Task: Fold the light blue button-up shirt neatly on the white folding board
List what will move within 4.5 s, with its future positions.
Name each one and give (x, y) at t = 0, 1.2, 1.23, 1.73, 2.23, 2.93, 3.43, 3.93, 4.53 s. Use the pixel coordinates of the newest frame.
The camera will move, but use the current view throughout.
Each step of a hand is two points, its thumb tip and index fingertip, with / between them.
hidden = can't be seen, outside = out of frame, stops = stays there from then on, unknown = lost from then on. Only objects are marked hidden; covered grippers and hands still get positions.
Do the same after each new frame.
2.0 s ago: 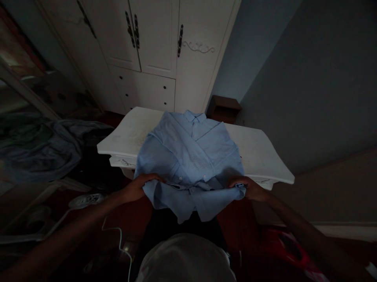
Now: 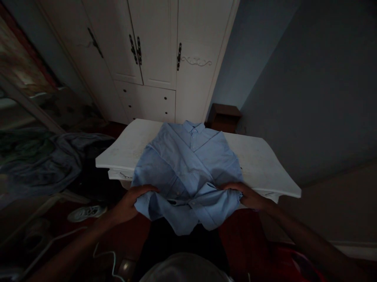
light blue button-up shirt: (188, 175) (188, 180) (188, 180) (194, 150) (192, 153) stops
left hand: (151, 199)/(159, 193) (142, 195)/(148, 188) (144, 192)/(150, 185) (166, 129)/(169, 130) (171, 132)/(169, 130) (164, 125)/(159, 123) (172, 121)/(166, 124) (173, 127)/(167, 125) (182, 124)/(178, 125)
right hand: (236, 200)/(220, 193) (242, 195)/(226, 188) (242, 193)/(227, 186) (227, 146)/(223, 143) (217, 139)/(217, 137) (222, 133)/(224, 135) (216, 133)/(218, 130) (216, 135)/(215, 133) (206, 129)/(206, 130)

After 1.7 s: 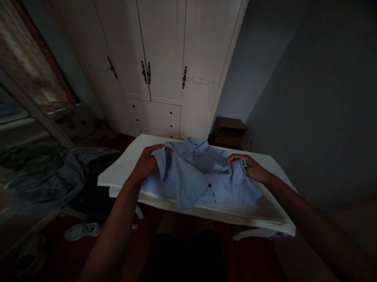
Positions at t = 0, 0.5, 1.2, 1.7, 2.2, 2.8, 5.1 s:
left hand: (169, 153)/(172, 153) (175, 149)/(173, 146) (168, 141)/(164, 139) (176, 137)/(171, 140) (177, 143)/(171, 142) (186, 140)/(182, 142) (171, 139)/(169, 141)
right hand: (233, 170)/(229, 166) (222, 158)/(222, 155) (227, 150)/(229, 152) (220, 149)/(222, 146) (220, 152)/(220, 150) (211, 146)/(210, 146) (227, 145)/(231, 150)

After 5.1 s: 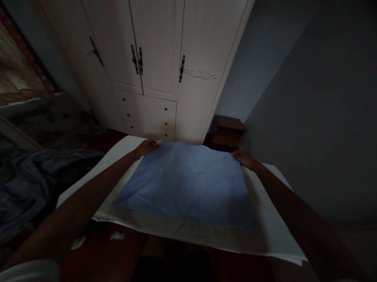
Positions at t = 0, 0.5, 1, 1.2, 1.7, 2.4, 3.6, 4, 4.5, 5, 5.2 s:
left hand: (162, 145)/(160, 146) (155, 139)/(155, 143) (152, 154)/(145, 159) (143, 166)/(136, 168) (120, 202)/(117, 200) (119, 197)/(120, 192) (114, 201)/(115, 193) (176, 183)/(174, 169) (162, 174)/(159, 162) (192, 160)/(192, 152) (190, 159)/(191, 152)
right hand: (229, 154)/(232, 159) (227, 153)/(230, 156) (235, 166)/(238, 163) (240, 174)/(241, 172) (250, 214)/(252, 213) (253, 227)/(254, 220) (263, 218)/(257, 209) (213, 192)/(217, 177) (220, 188)/(226, 177) (192, 160)/(198, 151) (204, 161)/(208, 155)

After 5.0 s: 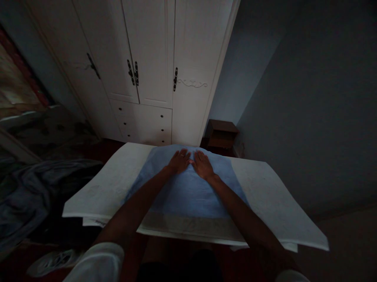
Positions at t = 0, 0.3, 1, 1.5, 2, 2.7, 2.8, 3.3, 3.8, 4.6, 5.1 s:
left hand: (190, 162)/(189, 154) (188, 162)/(189, 155) (161, 155)/(158, 148) (188, 159)/(184, 148) (190, 162)/(187, 153) (190, 159)/(182, 152) (189, 159)/(182, 152) (180, 159)/(174, 151) (148, 164)/(141, 160) (154, 190)/(155, 183) (136, 182)/(141, 182)
right hand: (190, 162)/(195, 153) (201, 162)/(205, 156) (215, 162)/(218, 157) (195, 157)/(200, 149) (190, 160)/(193, 153) (190, 158)/(196, 152) (190, 157)/(197, 152) (196, 156)/(198, 151) (219, 167)/(220, 161) (223, 199)/(221, 186) (233, 197)/(228, 186)

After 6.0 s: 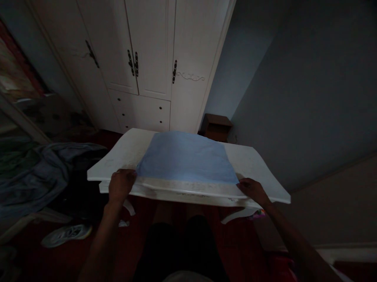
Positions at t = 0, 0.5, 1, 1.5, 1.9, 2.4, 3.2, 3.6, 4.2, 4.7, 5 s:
light blue button-up shirt: (186, 157) (186, 158) (188, 159) (190, 159) (190, 157) (193, 157) (204, 153) (207, 153) (211, 160) stops
right hand: (238, 184)/(238, 184) (239, 184)/(239, 183) (211, 173)/(206, 167) (170, 154)/(166, 149) (160, 142)/(159, 138) (160, 138)/(166, 137) (180, 127)/(184, 127) (204, 130)/(206, 130) (216, 143)/(218, 143) (217, 147)/(218, 148) (225, 148)/(226, 145)

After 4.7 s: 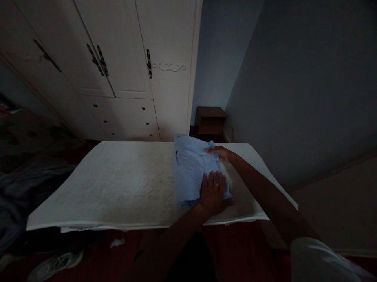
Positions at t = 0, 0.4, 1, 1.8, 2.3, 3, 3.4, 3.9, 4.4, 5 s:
left hand: (234, 202)/(224, 177) (234, 204)/(227, 181) (188, 198)/(179, 180) (176, 198)/(191, 183) (182, 200)/(186, 185) (183, 202)/(194, 197) (192, 208)/(194, 202) (203, 185)/(198, 170) (205, 193)/(203, 175) (205, 193)/(203, 175)
right hand: (204, 152)/(206, 152) (214, 152)/(216, 147) (200, 149)/(203, 146) (208, 149)/(210, 151) (214, 163)/(218, 159) (226, 181)/(225, 174) (222, 171)/(217, 161) (176, 142)/(177, 134) (183, 140)/(184, 138) (170, 140)/(174, 137)

